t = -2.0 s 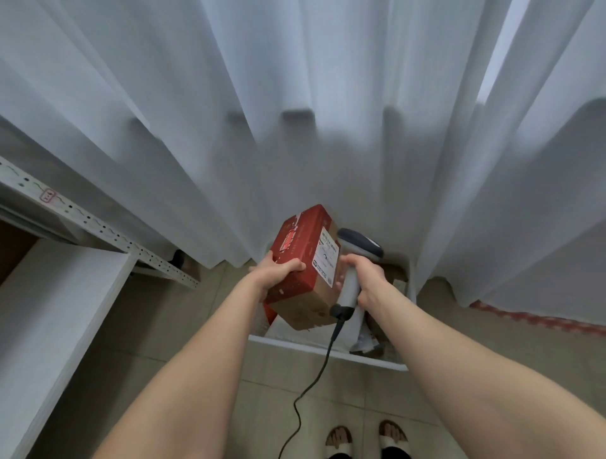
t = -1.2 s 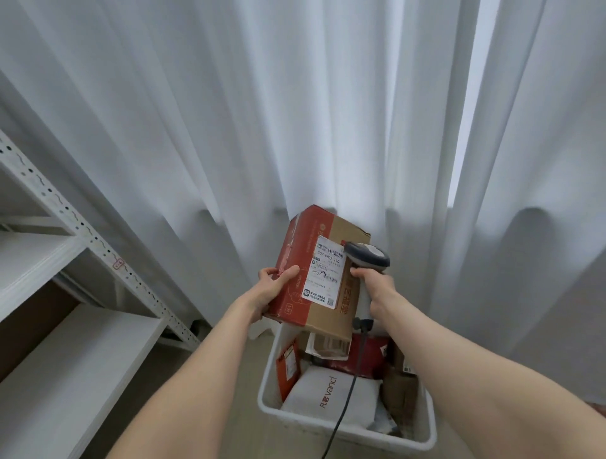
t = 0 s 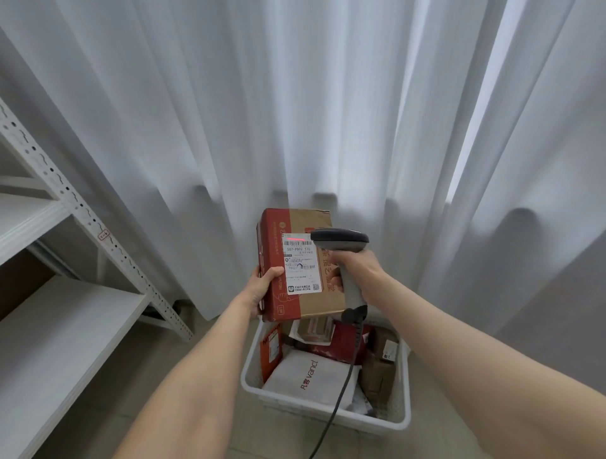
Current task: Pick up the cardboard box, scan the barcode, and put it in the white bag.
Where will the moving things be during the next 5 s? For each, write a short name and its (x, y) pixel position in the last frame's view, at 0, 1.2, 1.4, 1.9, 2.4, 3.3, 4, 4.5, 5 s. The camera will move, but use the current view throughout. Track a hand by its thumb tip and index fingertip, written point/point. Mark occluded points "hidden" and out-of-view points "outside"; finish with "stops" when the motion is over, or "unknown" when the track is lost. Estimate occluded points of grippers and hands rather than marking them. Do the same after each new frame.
red and brown cardboard box: (299, 264) (282, 273) (279, 274) (276, 273) (272, 272) (269, 298) outside outside outside
gray corded barcode scanner: (347, 265) (335, 271) (332, 269) (325, 266) (325, 267) (328, 297) outside outside outside
left hand: (284, 269)/(275, 269) (268, 276)/(262, 278) (265, 276)/(259, 278) (262, 274)/(256, 277) (258, 274)/(254, 277) (250, 300)/(244, 301) outside outside outside
right hand: (330, 263)/(330, 265) (317, 269)/(319, 268) (314, 268)/(316, 268) (305, 266)/(308, 264) (306, 266)/(308, 266) (304, 292)/(306, 292) outside outside outside

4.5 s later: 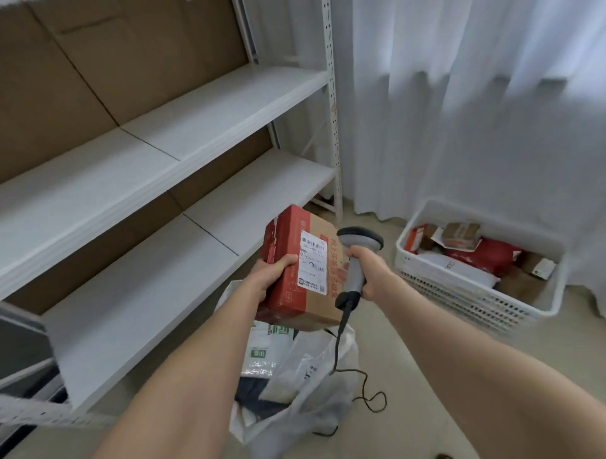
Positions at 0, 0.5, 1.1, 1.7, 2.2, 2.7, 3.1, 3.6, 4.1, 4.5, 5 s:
red and brown cardboard box: (303, 268) (253, 319) (240, 315) (219, 301) (201, 307) (202, 309) (217, 302) stops
gray corded barcode scanner: (356, 263) (333, 330) (287, 331) (251, 325) (243, 329) (253, 322) (277, 328) (308, 355) (304, 314) (291, 325) (277, 343)
large white woven bag: (289, 374) (289, 374) (289, 374) (289, 374) (289, 374) (290, 348) (286, 353) (277, 359) (258, 330) (250, 341) (248, 346)
left hand: (303, 255)/(284, 261) (282, 325)/(253, 305) (262, 337)/(255, 332) (226, 320)/(211, 307) (209, 331)/(200, 328) (211, 323)/(218, 327) (232, 327)/(227, 328) (225, 346)/(219, 351) (196, 307)/(197, 309) (182, 329)/(181, 332) (173, 346)/(161, 347)
right hand: (341, 253)/(344, 258) (320, 325)/(325, 324) (276, 328)/(282, 326) (243, 326)/(258, 314) (236, 327)/(245, 320) (246, 321)/(259, 313) (271, 329)/(271, 329) (299, 357)/(303, 356) (300, 314)/(299, 316) (288, 328)/(290, 330) (274, 341)/(282, 349)

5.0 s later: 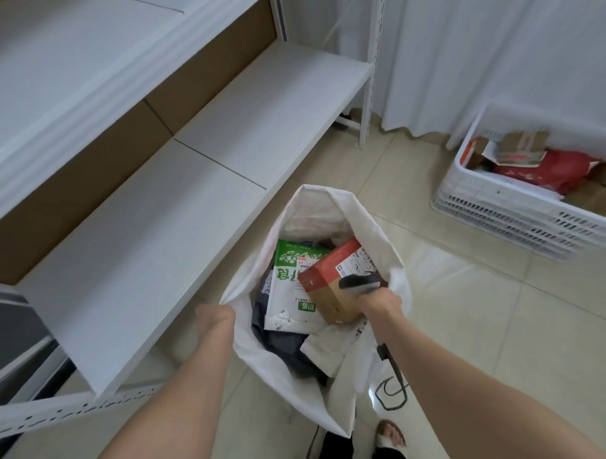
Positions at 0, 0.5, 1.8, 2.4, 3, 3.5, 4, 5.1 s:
gray corded barcode scanner: (365, 298) (366, 288) outside outside outside (558, 142) outside outside
small brown taped cardboard box: (522, 148) (522, 148) (522, 148) (522, 148) (522, 148) (520, 146) (560, 121) outside
large white woven bag: (317, 303) (323, 306) (304, 236) stops
left hand: (223, 316)/(205, 317) (248, 290)/(227, 276) outside outside (575, 113)/(559, 116) (524, 136)/(507, 144) (560, 88)/(546, 109) outside
right hand: (365, 298)/(372, 305) (362, 290)/(371, 289) outside outside outside (549, 141)/(550, 141) (605, 107)/(596, 119) outside

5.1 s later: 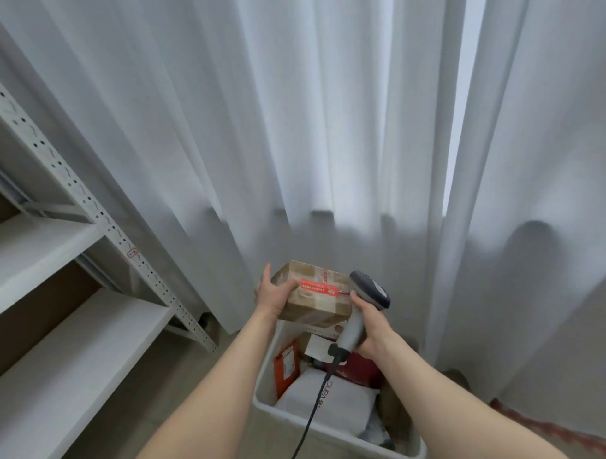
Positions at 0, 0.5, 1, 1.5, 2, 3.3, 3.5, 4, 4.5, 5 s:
gray corded barcode scanner: (361, 311) (338, 318) (298, 332) (280, 340) (275, 339) (245, 382) (198, 453) outside outside outside
small brown taped cardboard box: (313, 294) (287, 317) (258, 324) (241, 330) (250, 330) (179, 393) outside outside outside outside
left hand: (303, 279)/(273, 264) (274, 309)/(281, 322) (250, 345)/(248, 313) (233, 352)/(226, 322) (240, 351)/(233, 325) (178, 386)/(186, 387) outside/(139, 441) outside outside outside
right hand: (343, 292)/(340, 300) (313, 305)/(319, 304) (275, 320)/(284, 318) (268, 338)/(266, 338) (260, 339)/(260, 339) (221, 376)/(240, 369) outside/(187, 436) outside outside outside

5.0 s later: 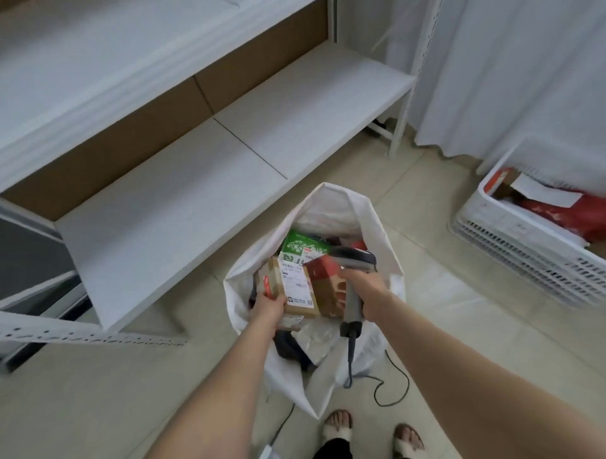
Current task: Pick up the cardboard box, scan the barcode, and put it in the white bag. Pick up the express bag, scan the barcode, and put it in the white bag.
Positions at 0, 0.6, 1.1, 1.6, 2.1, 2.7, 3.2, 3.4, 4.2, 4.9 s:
gray corded barcode scanner: (353, 284) (428, 268) outside outside outside outside (571, 180) (586, 175) outside outside
small brown taped cardboard box: (287, 288) (294, 334) stops
orange express mailer bag: (495, 182) (495, 182) (495, 182) (495, 182) (495, 182) (495, 182) (504, 187) (522, 175) outside outside
left hand: (282, 296)/(274, 298) (346, 264)/(352, 263) outside outside outside (572, 160)/(563, 162) (511, 182)/(503, 184) (530, 164)/(529, 167) outside outside
right hand: (332, 272)/(340, 278) (405, 258)/(409, 260) outside outside outside outside (562, 174)/(562, 176) (575, 169)/(574, 171) outside outside

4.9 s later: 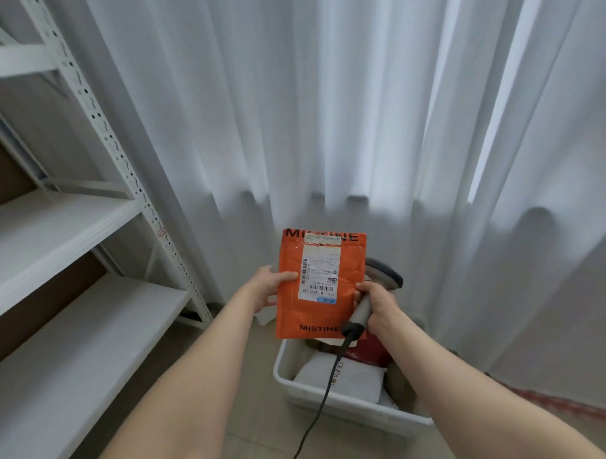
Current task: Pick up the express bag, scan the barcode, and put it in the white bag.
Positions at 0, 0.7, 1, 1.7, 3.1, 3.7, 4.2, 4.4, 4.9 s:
gray corded barcode scanner: (372, 293) (376, 309) (372, 316) (358, 313) outside outside outside outside outside
orange express mailer bag: (320, 284) (314, 287) (310, 287) (296, 290) outside outside outside outside hidden
left hand: (300, 277)/(283, 272) (294, 307)/(297, 299) (291, 307)/(295, 299) (273, 312)/(277, 302) outside outside outside outside outside
right hand: (353, 289)/(356, 287) (357, 304)/(357, 307) (353, 315)/(351, 314) (338, 308)/(339, 308) outside outside outside outside outside

